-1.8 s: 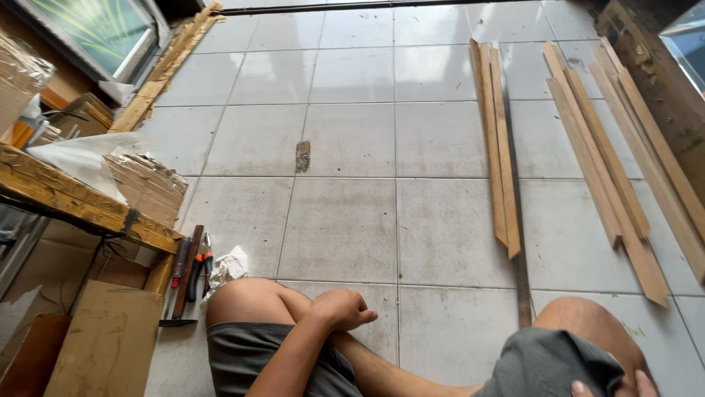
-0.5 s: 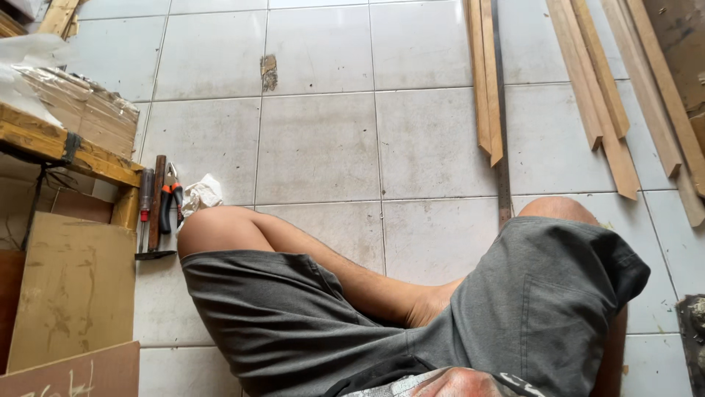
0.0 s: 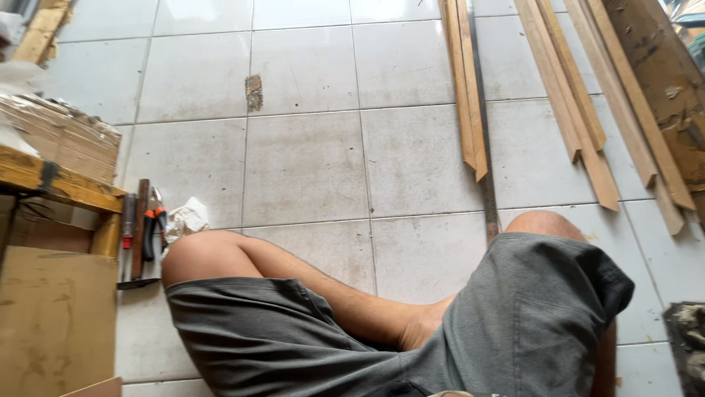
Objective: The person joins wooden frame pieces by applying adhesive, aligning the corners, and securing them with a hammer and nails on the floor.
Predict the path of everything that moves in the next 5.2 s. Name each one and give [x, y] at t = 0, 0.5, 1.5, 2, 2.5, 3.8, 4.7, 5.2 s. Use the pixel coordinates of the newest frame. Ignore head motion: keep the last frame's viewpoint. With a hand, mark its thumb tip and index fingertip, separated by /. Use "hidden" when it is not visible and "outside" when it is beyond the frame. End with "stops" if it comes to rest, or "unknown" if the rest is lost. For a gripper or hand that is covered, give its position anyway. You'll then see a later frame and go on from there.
long mitered wooden strip: [471, 79] [471, 79] [307, 13] [249, 50] [251, 45] stops
white plastic bag of glue: [187, 217] [187, 217] [187, 217] [187, 217] [187, 217] [399, 170] [393, 133] [403, 170]
left hand: [164, 267]/[179, 265] [337, 240]/[335, 235] [332, 117]/[328, 128] [298, 102]/[297, 116] [355, 156]/[353, 156] [343, 162]/[335, 156] [396, 161]/[389, 126] [316, 132]/[329, 113]

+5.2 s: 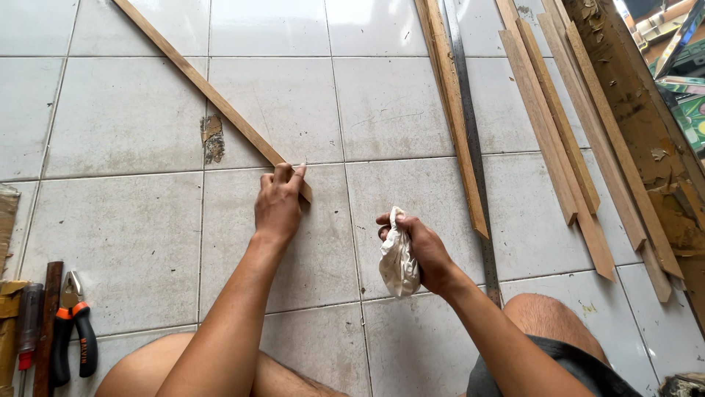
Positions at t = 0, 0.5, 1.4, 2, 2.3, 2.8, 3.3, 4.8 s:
long mitered wooden strip: [205, 88] [242, 128] [245, 134] [240, 137] [241, 136] [241, 136] [239, 137] [232, 136]
white plastic bag of glue: [399, 260] [411, 266] [413, 268] [415, 274] [415, 272] [413, 275] [411, 275] [420, 273]
left hand: [287, 195]/[302, 172] [369, 211]/[368, 197] [372, 219]/[373, 207] [370, 223]/[368, 215] [372, 223]/[365, 217] [371, 220]/[373, 213] [371, 222]/[373, 214] [359, 224]/[358, 220]
right hand: [400, 219]/[381, 223] [404, 217]/[400, 241] [402, 220]/[399, 249] [394, 233]/[400, 261] [398, 227]/[399, 256] [398, 223]/[398, 252] [394, 223]/[396, 250] [416, 235]/[421, 245]

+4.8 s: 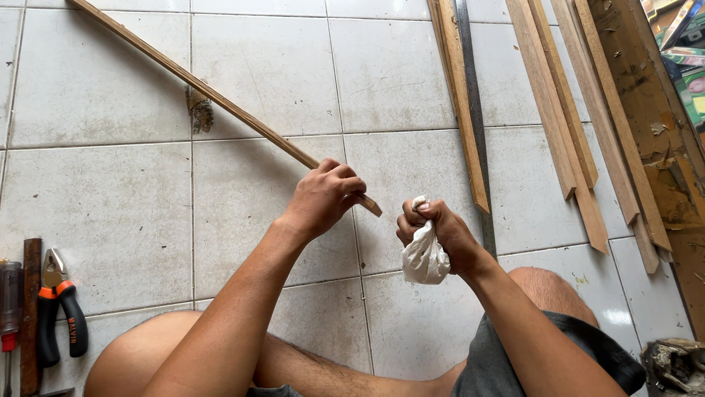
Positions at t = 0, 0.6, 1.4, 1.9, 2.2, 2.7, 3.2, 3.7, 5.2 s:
long mitered wooden strip: [224, 103] [224, 111] [224, 111] [224, 111] [224, 111] [224, 107] [237, 100] [242, 106] [218, 105]
white plastic bag of glue: [424, 249] [416, 248] [411, 244] [408, 247] [423, 248] [422, 245] [417, 248] [412, 249] [412, 253]
left hand: [360, 199]/[359, 195] [400, 208]/[399, 205] [399, 207]/[394, 208] [377, 201]/[371, 203] [340, 168]/[336, 172] [350, 211]/[353, 205] [373, 191]/[372, 182] [373, 200]/[372, 189] [368, 196]/[365, 190]
right hand: [421, 210]/[425, 220] [411, 208]/[419, 217] [401, 209]/[400, 229] [397, 211]/[397, 233] [418, 207]/[422, 218] [424, 186]/[420, 215] [409, 193]/[407, 226] [401, 199]/[400, 237] [396, 209]/[403, 239]

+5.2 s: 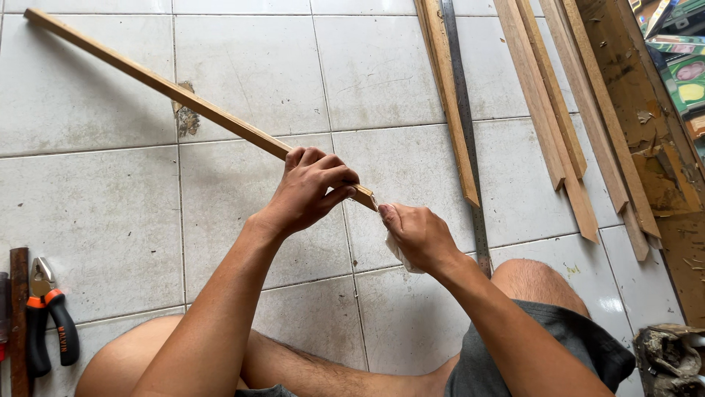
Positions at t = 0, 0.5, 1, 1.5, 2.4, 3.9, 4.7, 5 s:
long mitered wooden strip: [198, 105] [191, 111] [189, 113] [179, 108] [153, 113] [223, 129] stops
long mitered wooden strip: [449, 83] [449, 83] [449, 83] [434, 56] [416, 38] [511, 73] [493, 45] [490, 86]
left hand: [356, 192]/[352, 186] [352, 192]/[350, 186] [341, 210]/[339, 189] [328, 205]/[335, 186] [330, 185]/[334, 161] [485, 189]/[492, 169] [452, 148]/[458, 126] [381, 152]/[383, 128]
right hand: [383, 204]/[392, 234] [388, 198]/[395, 231] [394, 208]/[406, 200] [432, 185]/[446, 177] [398, 151]/[400, 155] [540, 170]/[541, 173] [491, 116]/[497, 96] [431, 115]/[445, 109]

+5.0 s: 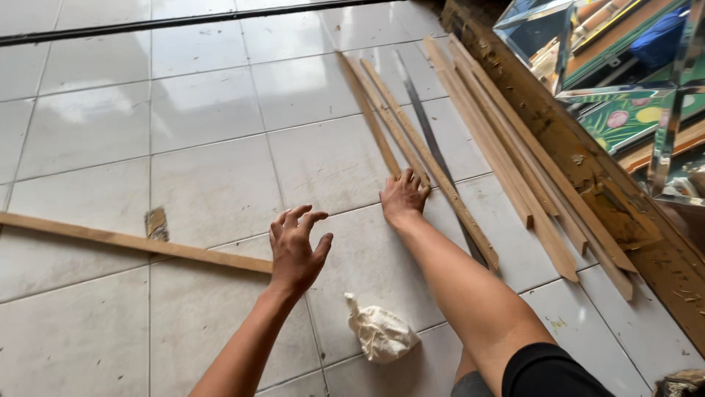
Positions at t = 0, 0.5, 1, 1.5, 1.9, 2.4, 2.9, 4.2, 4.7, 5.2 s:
long mitered wooden strip: [130, 241] [108, 248] [106, 255] [98, 266] [100, 266] [101, 263] [105, 262] [95, 264] [126, 270] [126, 270]
short mitered wooden strip: [369, 117] [333, 157] [316, 177] [303, 183] [302, 181] [302, 182] [304, 182] stops
dark three-cup nail holder: [683, 386] [683, 386] [683, 386] [683, 386] [683, 386] [683, 386] [683, 386] [683, 386] [683, 386] outside
left hand: [325, 240]/[323, 219] [284, 293]/[288, 265] [286, 286]/[285, 278] [277, 291]/[276, 277] [278, 289]/[279, 275] [280, 289]/[279, 276] [280, 290]/[280, 278] [280, 294]/[278, 269] [435, 340]/[447, 318] outside
right hand: [379, 193]/[392, 185] [343, 233]/[351, 237] [319, 255]/[328, 253] [296, 258]/[285, 244] [291, 259]/[281, 249] [291, 261]/[279, 253] [291, 259]/[280, 255] [295, 260]/[295, 233] [464, 303]/[459, 281] outside

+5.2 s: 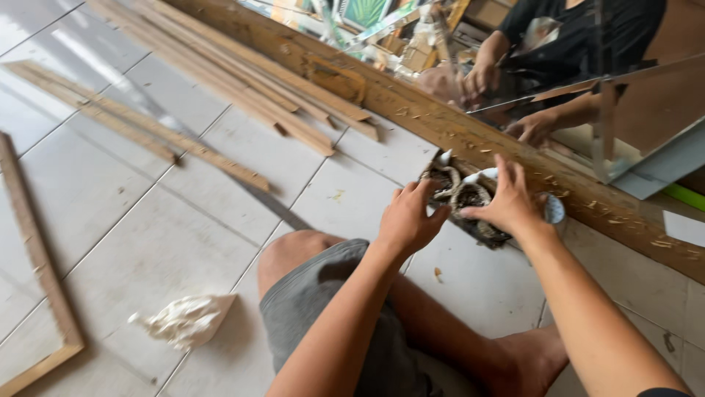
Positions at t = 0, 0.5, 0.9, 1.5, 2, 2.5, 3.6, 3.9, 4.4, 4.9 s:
dark three-cup nail holder: [471, 203] [467, 200] [316, 177] [169, 230] [194, 221] stops
left hand: [443, 212]/[437, 190] [417, 211]/[415, 196] [339, 189]/[330, 175] [133, 301]/[120, 276] [107, 317]/[98, 286] [108, 313]/[100, 286] [106, 316]/[111, 296] [52, 332]/[77, 330] outside outside
right hand: [459, 212]/[499, 156] [453, 224]/[479, 172] [342, 186]/[340, 135] [170, 256]/[176, 197] [189, 228]/[178, 221] [193, 225]/[189, 222] [127, 287]/[123, 284] [92, 290]/[129, 288] outside outside

